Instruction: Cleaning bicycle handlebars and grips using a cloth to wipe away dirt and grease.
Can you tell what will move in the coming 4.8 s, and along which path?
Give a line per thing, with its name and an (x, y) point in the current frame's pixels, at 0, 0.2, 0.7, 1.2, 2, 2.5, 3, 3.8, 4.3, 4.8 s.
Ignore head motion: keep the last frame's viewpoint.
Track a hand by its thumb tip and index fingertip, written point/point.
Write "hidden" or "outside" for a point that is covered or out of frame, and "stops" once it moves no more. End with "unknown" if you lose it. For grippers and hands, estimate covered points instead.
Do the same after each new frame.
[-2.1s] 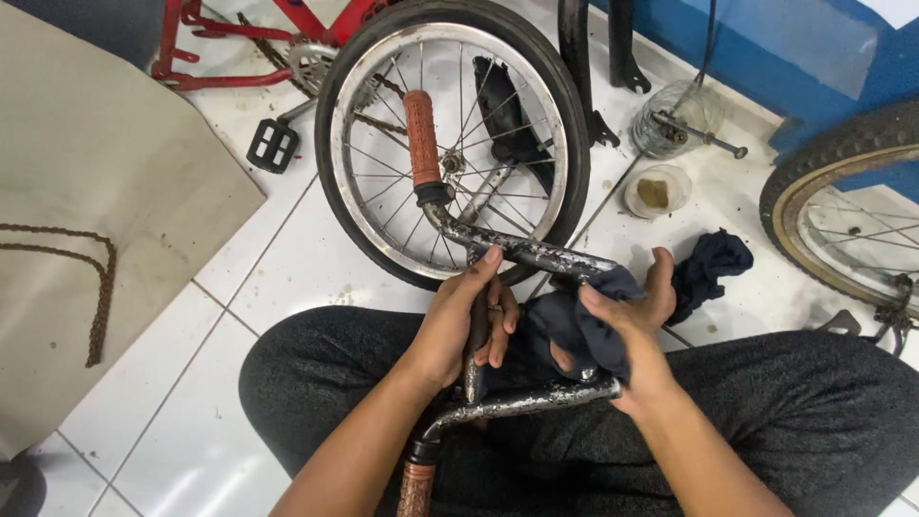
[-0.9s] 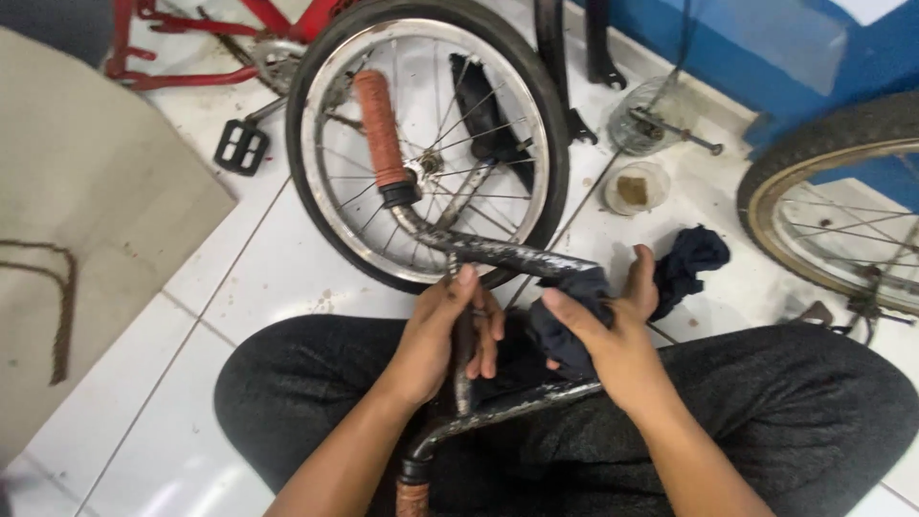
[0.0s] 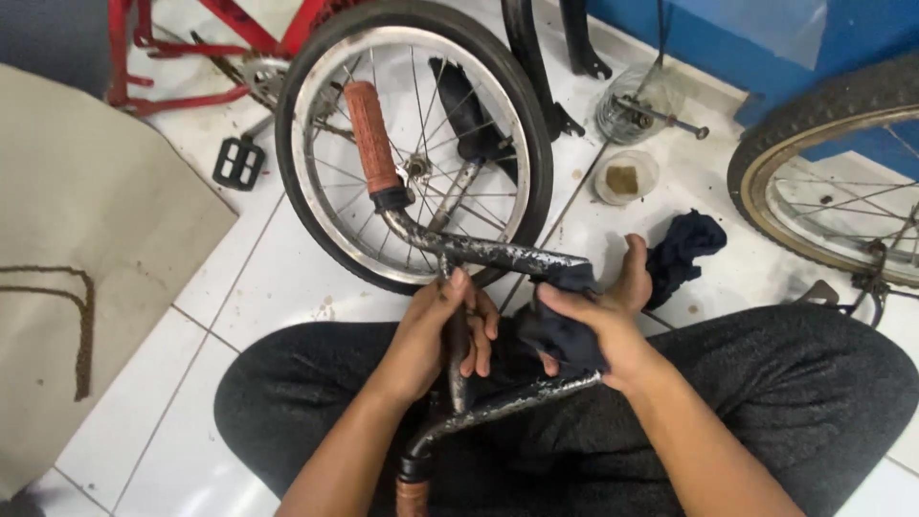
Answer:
black handlebar with orange grips: (471, 337) (467, 343) (464, 332) (444, 324) (456, 327) (466, 330) (468, 337) (465, 335) (448, 325) (422, 318)
dark navy cloth: (564, 327) (571, 330) (553, 299) (548, 294) (564, 287) (581, 266) (488, 279) (551, 281) (519, 325) (494, 347)
left hand: (452, 265)/(469, 304) (444, 268)/(466, 310) (450, 265)/(473, 321) (403, 257)/(426, 303) (418, 256)/(446, 300) (442, 269)/(466, 300) (460, 281)/(478, 317) (439, 270)/(470, 308) (410, 256)/(449, 294) (364, 256)/(418, 283)
right hand: (554, 294)/(635, 225) (644, 248)/(570, 353) (571, 246)/(535, 291) (596, 247)/(582, 219) (573, 266)/(618, 239) (559, 279)/(536, 238) (498, 278)/(504, 265) (536, 279)/(540, 261) (505, 337)/(528, 323) (491, 380)/(494, 346)

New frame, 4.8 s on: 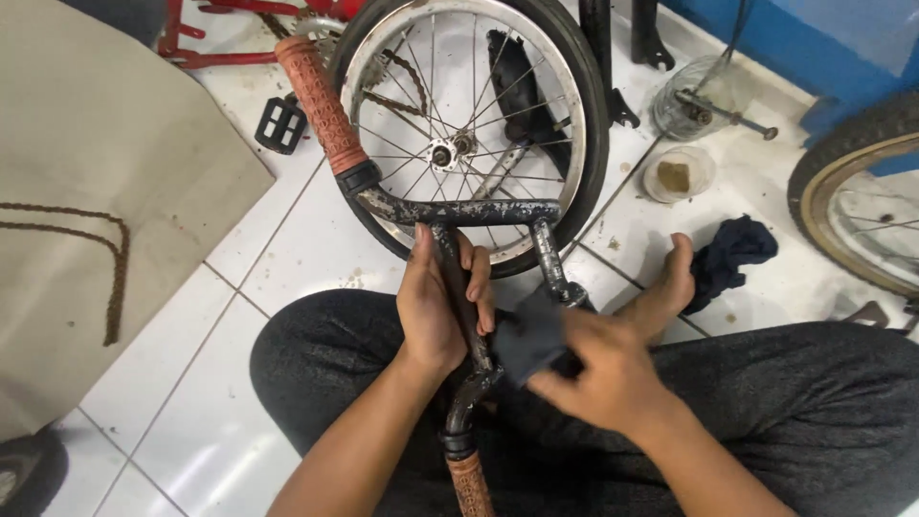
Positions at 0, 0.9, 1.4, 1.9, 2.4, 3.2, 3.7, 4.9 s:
black handlebar with orange grips: (465, 299) (459, 298) (457, 300) (509, 324) (525, 332) (513, 327) (515, 328) (525, 342)
dark navy cloth: (534, 336) (551, 325) (546, 322) (592, 303) (582, 309) (530, 326) (533, 318) (549, 332)
left hand: (412, 229)/(464, 263) (382, 231)/(449, 270) (393, 229)/(455, 271) (449, 245)/(547, 293) (441, 267)/(571, 280) (456, 243)/(550, 265) (450, 253)/(554, 268) (462, 260)/(563, 296)
right hand: (528, 369)/(535, 335) (519, 360)/(535, 306) (517, 357)/(531, 314) (569, 303)/(578, 266) (567, 321)/(554, 291) (542, 329)/(537, 317) (546, 336)/(527, 295) (560, 343)/(544, 334)

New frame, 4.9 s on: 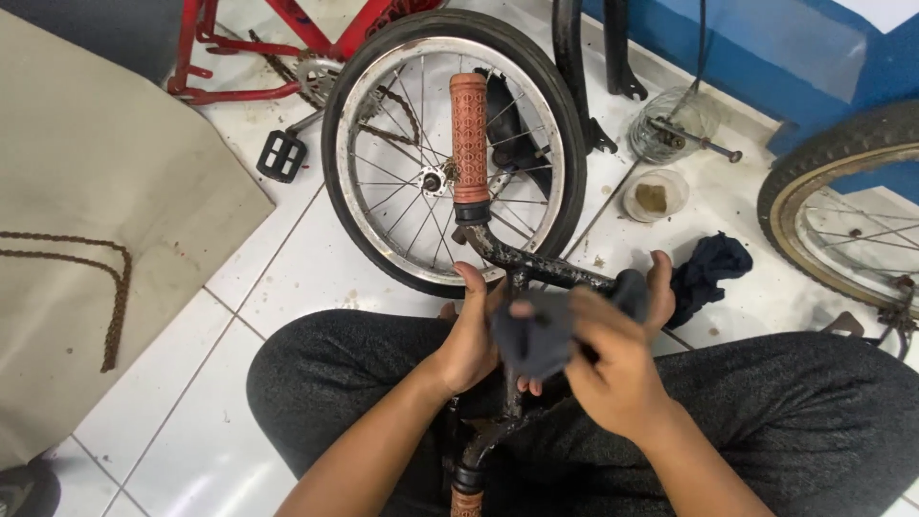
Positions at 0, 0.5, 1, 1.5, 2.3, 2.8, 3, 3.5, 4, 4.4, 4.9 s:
black handlebar with orange grips: (514, 345) (527, 343) (508, 336) (489, 306) (554, 304) (530, 303) (498, 307) (435, 270) (444, 231) (500, 246) (521, 267)
dark navy cloth: (536, 333) (525, 269) (550, 272) (545, 330) (539, 328) (507, 314) (579, 279) (650, 229) (546, 315) (545, 327) (545, 327)
left hand: (454, 267)/(549, 302) (496, 269)/(529, 368) (438, 263)/(552, 295) (406, 244)/(494, 257) (468, 244)/(450, 196) (505, 235)/(495, 249) (466, 251)/(464, 264) (370, 249)/(377, 255) (369, 242)/(385, 247) (432, 266)/(448, 267) (462, 306)/(472, 293)
right hand: (546, 344)/(531, 335) (561, 293)/(548, 270) (561, 307)/(561, 295) (490, 391)/(530, 322) (549, 356)/(529, 338) (524, 324)/(517, 305) (567, 267)/(561, 261) (665, 149)/(654, 161) (530, 356)/(546, 284) (559, 239)/(545, 248) (579, 219)/(559, 249)

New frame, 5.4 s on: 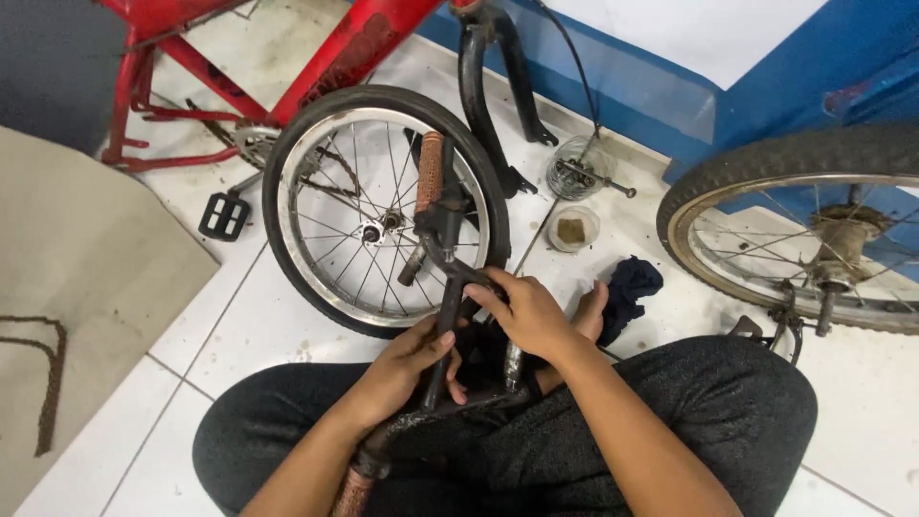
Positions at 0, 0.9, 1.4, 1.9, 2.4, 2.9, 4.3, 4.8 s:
left hand: (448, 329)/(462, 328) (442, 302)/(455, 338) (445, 300)/(461, 334) stops
right hand: (474, 285)/(476, 283) (562, 236)/(571, 237) (578, 238)/(578, 245) (574, 233)/(579, 242) (584, 234)/(579, 244) (585, 228)/(582, 240) (575, 243)/(578, 249) (575, 234)/(574, 239)

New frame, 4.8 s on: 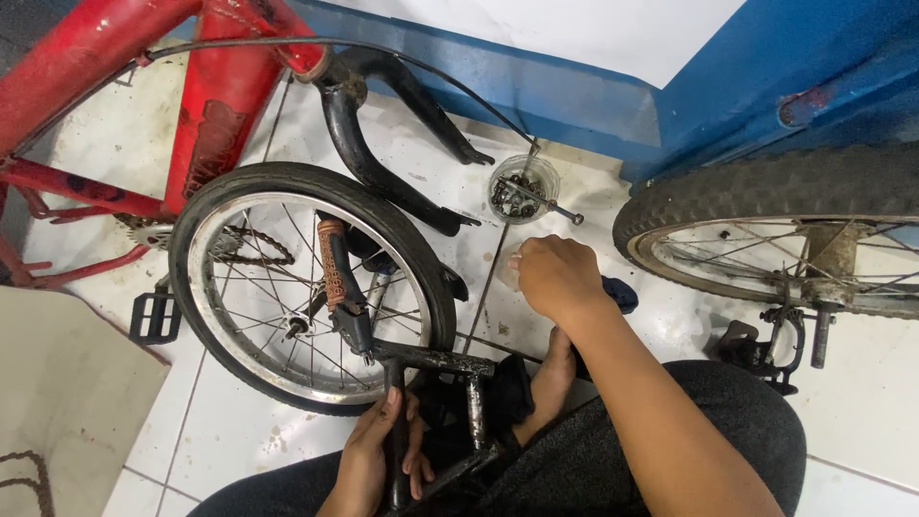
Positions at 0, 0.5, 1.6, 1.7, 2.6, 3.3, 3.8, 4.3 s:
black handlebar with orange grips: (401, 428) (401, 430) (402, 427) (402, 427) (405, 428) (404, 466) stops
small yellow-brown sponge: hidden hidden hidden hidden hidden (434, 389) (374, 441) (379, 435)
left hand: (386, 383)/(413, 417) (387, 386)/(413, 418) (387, 385)/(413, 418) (387, 384)/(414, 419) (390, 381)/(417, 415) (412, 433)/(422, 457) (447, 473)/(418, 461) (454, 476)/(422, 459)
right hand: (530, 266)/(532, 269) (531, 276)/(509, 270) (539, 269)/(530, 259) (536, 269)/(530, 255) (529, 281)/(517, 287) (438, 402)/(419, 366) (369, 441)/(374, 424) (379, 443)/(381, 432)

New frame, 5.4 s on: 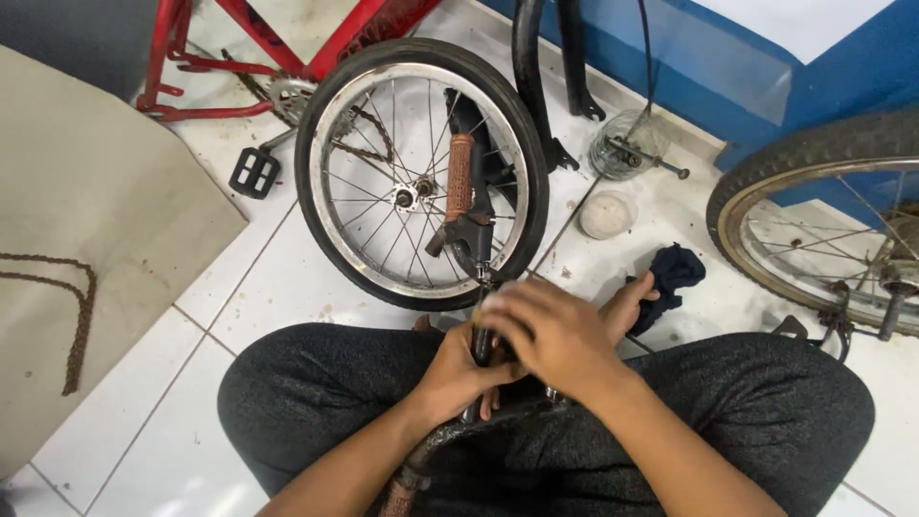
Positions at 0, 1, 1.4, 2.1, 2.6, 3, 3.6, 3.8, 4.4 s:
black handlebar with orange grips: (480, 349) (499, 346) (493, 345) (480, 341) (471, 341) (481, 345) (460, 334) (452, 329) (450, 324)
small yellow-brown sponge: (484, 306) (496, 281) (507, 289) (515, 266) (526, 274) (509, 276) (550, 274) (532, 280) (502, 300)
left hand: (524, 369)/(503, 356) (531, 383)/(511, 357) (531, 377)/(507, 354) (519, 360)/(487, 344) (512, 341)/(485, 345) (442, 303)/(491, 366) (418, 295)/(469, 326) (403, 291)/(459, 322) (408, 283)/(458, 314)
right hand: (484, 316)/(489, 308) (501, 286)/(525, 276) (508, 293)/(527, 295) (525, 272)/(529, 273) (518, 285)/(539, 286) (506, 283)/(522, 279) (550, 279)/(560, 277) (537, 276)/(539, 271) (505, 305)/(505, 298)

